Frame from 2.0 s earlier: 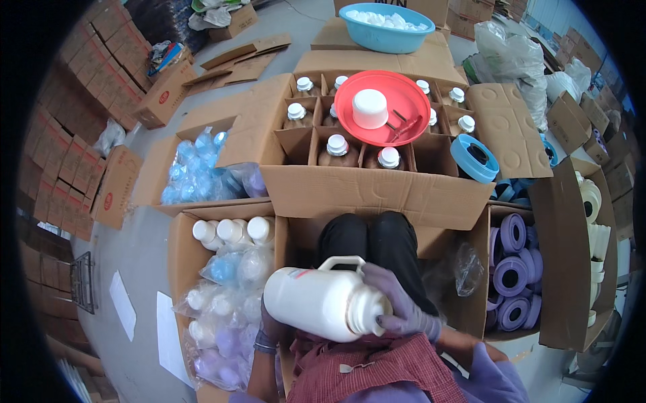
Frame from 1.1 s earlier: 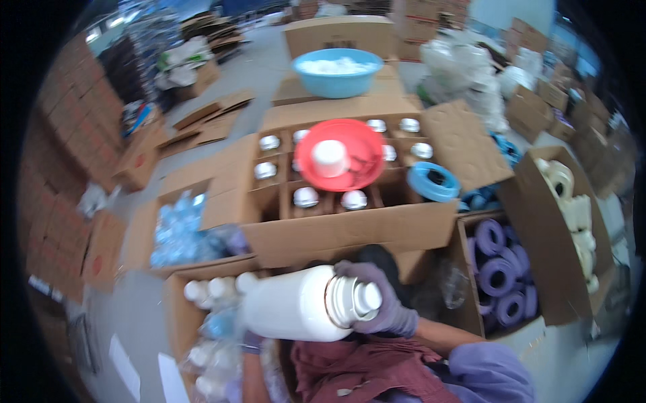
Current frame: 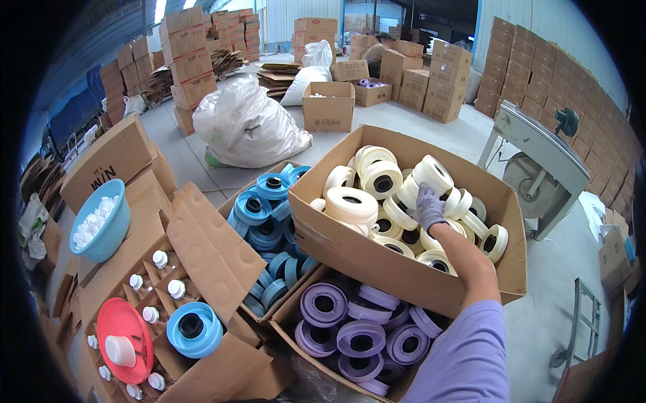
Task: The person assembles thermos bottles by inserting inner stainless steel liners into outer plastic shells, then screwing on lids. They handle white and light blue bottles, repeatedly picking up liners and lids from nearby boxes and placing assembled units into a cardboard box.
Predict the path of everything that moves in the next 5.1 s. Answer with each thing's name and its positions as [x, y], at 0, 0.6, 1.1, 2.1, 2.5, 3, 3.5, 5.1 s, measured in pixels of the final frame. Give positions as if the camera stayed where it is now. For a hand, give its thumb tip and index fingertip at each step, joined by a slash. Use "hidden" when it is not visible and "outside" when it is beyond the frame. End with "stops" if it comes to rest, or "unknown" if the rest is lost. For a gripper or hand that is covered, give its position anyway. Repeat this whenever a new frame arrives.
cream base ring with black centre: [432, 174] [432, 176] [429, 109] [96, 395] outside outside outside outside
cream base ring with black centre: [415, 191] [420, 189] [427, 119] outside stops
right hand: [409, 212]/[420, 190] [429, 192]/[432, 160] [424, 126]/[446, 100] unknown

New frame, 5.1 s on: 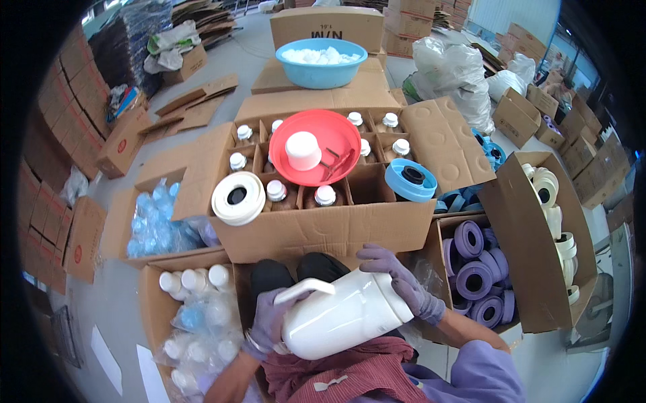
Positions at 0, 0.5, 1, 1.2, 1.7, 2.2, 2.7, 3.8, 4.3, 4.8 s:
white thermos with handle: [341, 315] [331, 293] [322, 304] [314, 292] [293, 279] [184, 190] [251, 249] [264, 303] [249, 301] [292, 312]
cream base ring with black centre: [392, 293] [384, 275] [366, 269] [357, 263] [334, 253] [132, 166] [225, 189] [290, 289] [301, 326] hidden
white cup cap: [303, 150] [303, 150] [303, 150] [303, 150] [303, 150] [285, 171] hidden hidden [178, 274] [253, 272]
red-handled pronged tool: [337, 162] [337, 162] [337, 162] [337, 162] [337, 162] [337, 162] [337, 162] [320, 303] [348, 236] [319, 158]
left hand: [304, 296]/[310, 286] [294, 303]/[299, 285] [276, 297]/[282, 289] [272, 296]/[277, 286] [254, 297]/[255, 282] [216, 239]/[201, 219] [252, 258]/[246, 241] [229, 289]/[230, 282] [231, 280]/[225, 269] [191, 242]/[188, 242]
right hand: [389, 243]/[367, 252] [370, 233]/[353, 236] [345, 245]/[328, 233] [338, 236]/[322, 231] [318, 216]/[307, 222] [289, 202]/[287, 151] [274, 295]/[265, 330] [310, 292]/[295, 289] [341, 241]/[335, 229] [335, 180]/[326, 167]

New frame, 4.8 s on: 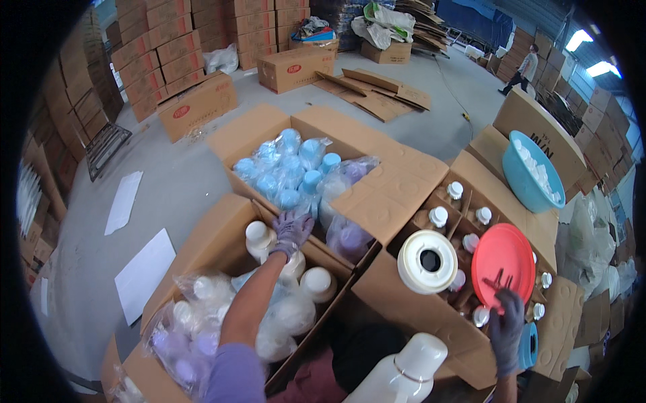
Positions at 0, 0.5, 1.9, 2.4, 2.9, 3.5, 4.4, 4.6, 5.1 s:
white thermos with handle: [389, 384] [389, 384] [389, 384] [389, 384] [372, 399] [336, 384] [317, 196] [306, 197] [321, 214]
white cup cap: [421, 356] [421, 356] [421, 356] [421, 356] [404, 380] [341, 348] [315, 170] [295, 172] [334, 188]
clear plastic bag: hidden [282, 166] [287, 202] [355, 302] [378, 345] [331, 367] [322, 198] [311, 201] [321, 215]
left hand: [313, 227]/[309, 222] [272, 165]/[285, 163] [354, 305]/[345, 272] [350, 360]/[357, 347] outside [297, 377]/[294, 369] [298, 205]/[295, 206] [296, 205]/[291, 208] [324, 221]/[317, 220]
right hand: [495, 312]/[500, 297] [460, 320]/[463, 303] [359, 263]/[361, 258] [414, 350]/[423, 345] [398, 387]/[404, 374] outside [359, 215]/[361, 208] [370, 231]/[371, 221] [365, 240]/[367, 232]

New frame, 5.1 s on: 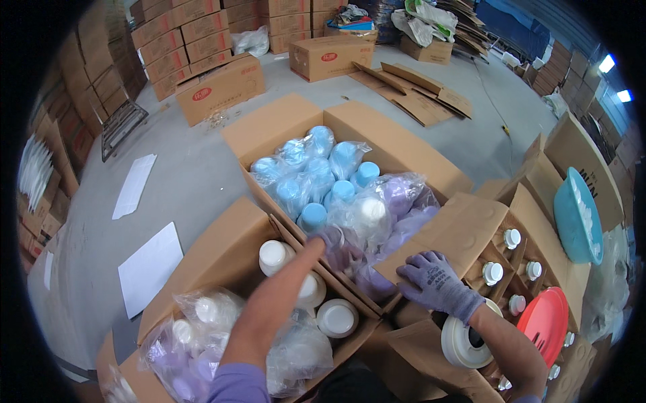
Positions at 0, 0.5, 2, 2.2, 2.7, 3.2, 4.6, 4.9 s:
light blue thermos shell: [311, 226] [311, 224] outside outside outside outside outside outside
light blue cup cap: [313, 215] [308, 206] [538, 305] stops
shiny silver thermos liner: hidden hidden [538, 356] [544, 361] outside outside outside outside
left hand: [351, 247]/[343, 242] [311, 219]/[310, 190] [505, 324]/[532, 313] [522, 356]/[542, 339] [545, 346]/[547, 351] outside/[336, 400] [365, 364]/[364, 345] [367, 380]/[365, 366]
right hand: [402, 289]/[405, 277] [395, 291]/[394, 275] [533, 358]/[544, 349] [547, 355]/[558, 345] unknown

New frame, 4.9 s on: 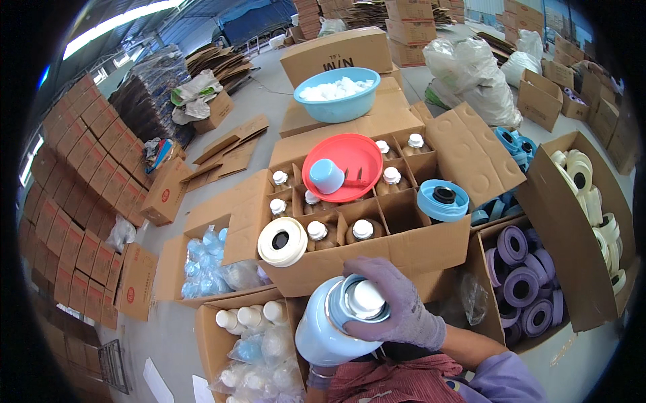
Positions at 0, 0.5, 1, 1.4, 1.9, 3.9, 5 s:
light blue thermos shell: [338, 320] [337, 325] [354, 351] [354, 351] [351, 354] [371, 323] [364, 347]
shiny silver thermos liner: [363, 299] [357, 313] [351, 327] [351, 327] hidden hidden hidden
blue base ring with black centre: [442, 199] [442, 199] [359, 240] [337, 264] [349, 317] [430, 302] [396, 305]
left hand: [325, 324]/[322, 320] [322, 309]/[315, 300] [377, 283]/[347, 236] [345, 299]/[325, 263] [345, 349]/[351, 311] [355, 333]/[364, 326] [339, 330]/[354, 330]
right hand: [348, 324]/[349, 266] [402, 340]/[393, 316] [379, 223]/[378, 213] [338, 265]/[339, 266] [361, 294]/[352, 290] [422, 275]/[400, 284] [405, 333]/[359, 285]

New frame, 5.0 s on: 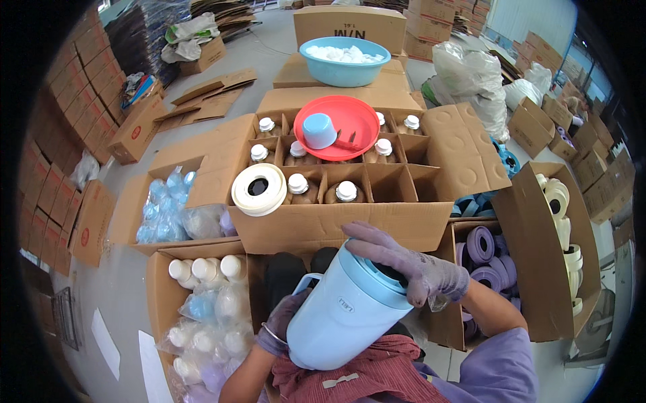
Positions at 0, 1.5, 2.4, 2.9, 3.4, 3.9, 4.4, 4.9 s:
red-handled pronged tool: [347, 141] [347, 141] [324, 133] [319, 265] [366, 131] [358, 141] stops
light blue thermos shell: [343, 314] [248, 215] [270, 299] [273, 293] [330, 323] [326, 309] [323, 297] [323, 297]
light blue cup cap: [319, 130] [295, 308] hidden hidden [297, 269] [298, 251] stops
blue base ring with black centre: [378, 274] [217, 134] [287, 275] [308, 273] hidden hidden hidden hidden
clear plastic bag: hidden hidden hidden hidden hidden [170, 236] [135, 198] [151, 221]
left hand: [308, 294]/[322, 296] [266, 253]/[257, 236] [233, 302]/[230, 296] [228, 286]/[232, 281] [334, 321]/[340, 302] [180, 240]/[178, 244] [113, 209]/[117, 196] [141, 243]/[125, 227]
right hand: [393, 303]/[351, 245] [273, 258]/[248, 279] [319, 142]/[321, 141] [314, 281]/[317, 267] [376, 136]/[378, 127] [402, 169]/[393, 153] [327, 180]/[316, 160] [205, 230]/[198, 219]

